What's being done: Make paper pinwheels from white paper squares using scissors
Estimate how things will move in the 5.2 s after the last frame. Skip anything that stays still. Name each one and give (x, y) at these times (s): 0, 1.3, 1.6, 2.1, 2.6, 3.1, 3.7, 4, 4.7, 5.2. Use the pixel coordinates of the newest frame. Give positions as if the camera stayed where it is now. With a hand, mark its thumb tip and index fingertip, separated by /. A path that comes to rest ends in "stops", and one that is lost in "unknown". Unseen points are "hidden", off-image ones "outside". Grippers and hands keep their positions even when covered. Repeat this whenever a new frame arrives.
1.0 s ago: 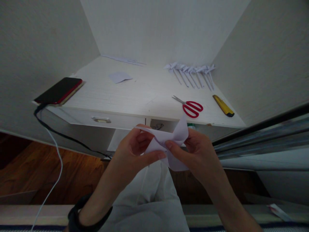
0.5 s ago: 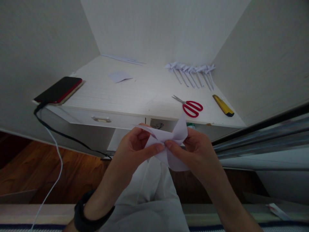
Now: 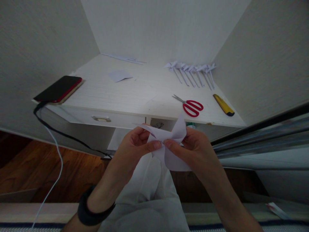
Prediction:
folded white paper pinwheel head: (164, 142) (163, 140) (162, 140) (145, 120) (123, 99) (127, 92) (86, 68) (80, 75) (76, 78) (75, 90)
wooden toothpick: hidden hidden hidden hidden hidden hidden (65, 64) (65, 69) (93, 62) (48, 82)
left hand: (167, 143)/(160, 135) (161, 140)/(151, 131) (161, 139)/(153, 131) (144, 118)/(136, 113) (120, 94)/(118, 96) (126, 88)/(123, 91) (82, 62)/(79, 67) (77, 69)/(74, 75) (73, 74)/(70, 78) (68, 85)/(68, 89)
right hand: (164, 141)/(164, 142) (163, 139)/(162, 140) (162, 139)/(161, 140) (166, 118)/(164, 120) (163, 97)/(161, 97) (196, 94)/(195, 94) (82, 72)/(81, 70) (66, 73)/(65, 71) (87, 63)/(89, 64) (56, 81)/(55, 85)

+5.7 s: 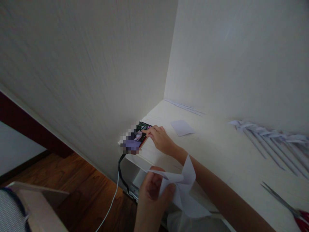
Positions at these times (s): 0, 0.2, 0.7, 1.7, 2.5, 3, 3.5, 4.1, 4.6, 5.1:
folded white paper pinwheel head: (179, 184) (176, 182) (177, 184) (182, 167) (207, 185) (220, 193) (225, 198) (225, 208) (232, 219) outside
wooden toothpick: hidden hidden hidden (205, 159) (238, 208) (266, 228) outside outside outside hidden
left hand: (177, 182)/(166, 178) (173, 180)/(163, 176) (173, 182)/(164, 178) (177, 164)/(176, 165) (201, 183)/(199, 180) (214, 192)/(212, 189) (219, 199)/(216, 195) (222, 204)/(218, 202) (226, 214)/(224, 212) outside
right hand: (148, 134)/(146, 137) (147, 135)/(145, 137) (161, 126)/(159, 130) (208, 160)/(207, 159) (231, 206)/(240, 223) (250, 219)/outside outside outside outside outside

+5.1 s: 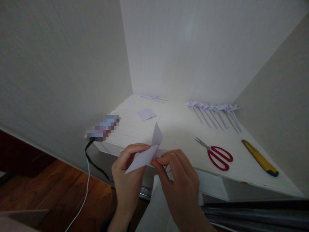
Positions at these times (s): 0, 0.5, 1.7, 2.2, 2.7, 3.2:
folded white paper pinwheel head: (152, 152) (158, 155) (169, 163) (167, 171) (164, 179) (163, 182)
left hand: (148, 154)/(148, 150) (157, 156)/(154, 154) (169, 170)/(162, 162) (167, 181)/(158, 168) (166, 189)/(156, 174) (164, 192)/(154, 177)
right hand: (155, 157)/(158, 169) (169, 163)/(164, 169) (180, 177)/(173, 181) (170, 188)/(170, 192) (168, 191)/(168, 195) (171, 197)/(169, 200)

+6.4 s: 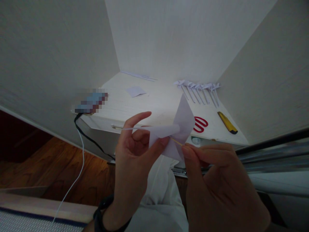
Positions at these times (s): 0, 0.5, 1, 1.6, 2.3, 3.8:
folded white paper pinwheel head: (171, 134) (172, 134) (170, 138) (168, 140) (169, 143) (169, 145)
wooden toothpick: (179, 143) hidden hidden (173, 151) (176, 155) (173, 152)

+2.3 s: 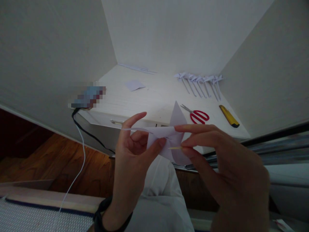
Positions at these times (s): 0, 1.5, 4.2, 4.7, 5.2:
folded white paper pinwheel head: (168, 136) (168, 137) hidden (188, 128) (188, 128)
wooden toothpick: (176, 148) (172, 145) hidden hidden (206, 146)
right hand: (185, 148)/(184, 152) (182, 148)/(183, 156) (179, 165)/(174, 160) unknown

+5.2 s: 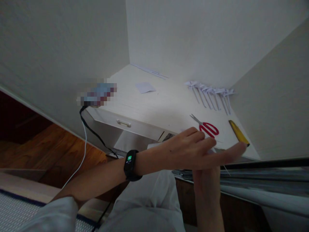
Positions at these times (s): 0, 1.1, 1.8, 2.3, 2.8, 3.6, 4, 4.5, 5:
folded white paper pinwheel head: (211, 148) (177, 125) (175, 119) stops
wooden toothpick: (227, 171) (182, 126) (177, 118) stops
left hand: (215, 151)/(242, 148) (177, 125)/(177, 114) (173, 117)/(177, 108) (170, 116)/(173, 117) (171, 118)/(173, 120) stops
right hand: (200, 147)/(201, 136) (183, 125)/(183, 127) (176, 117)/(176, 118) (178, 118)/(176, 118) (178, 118)/(175, 119) (176, 115)/(175, 118) stops

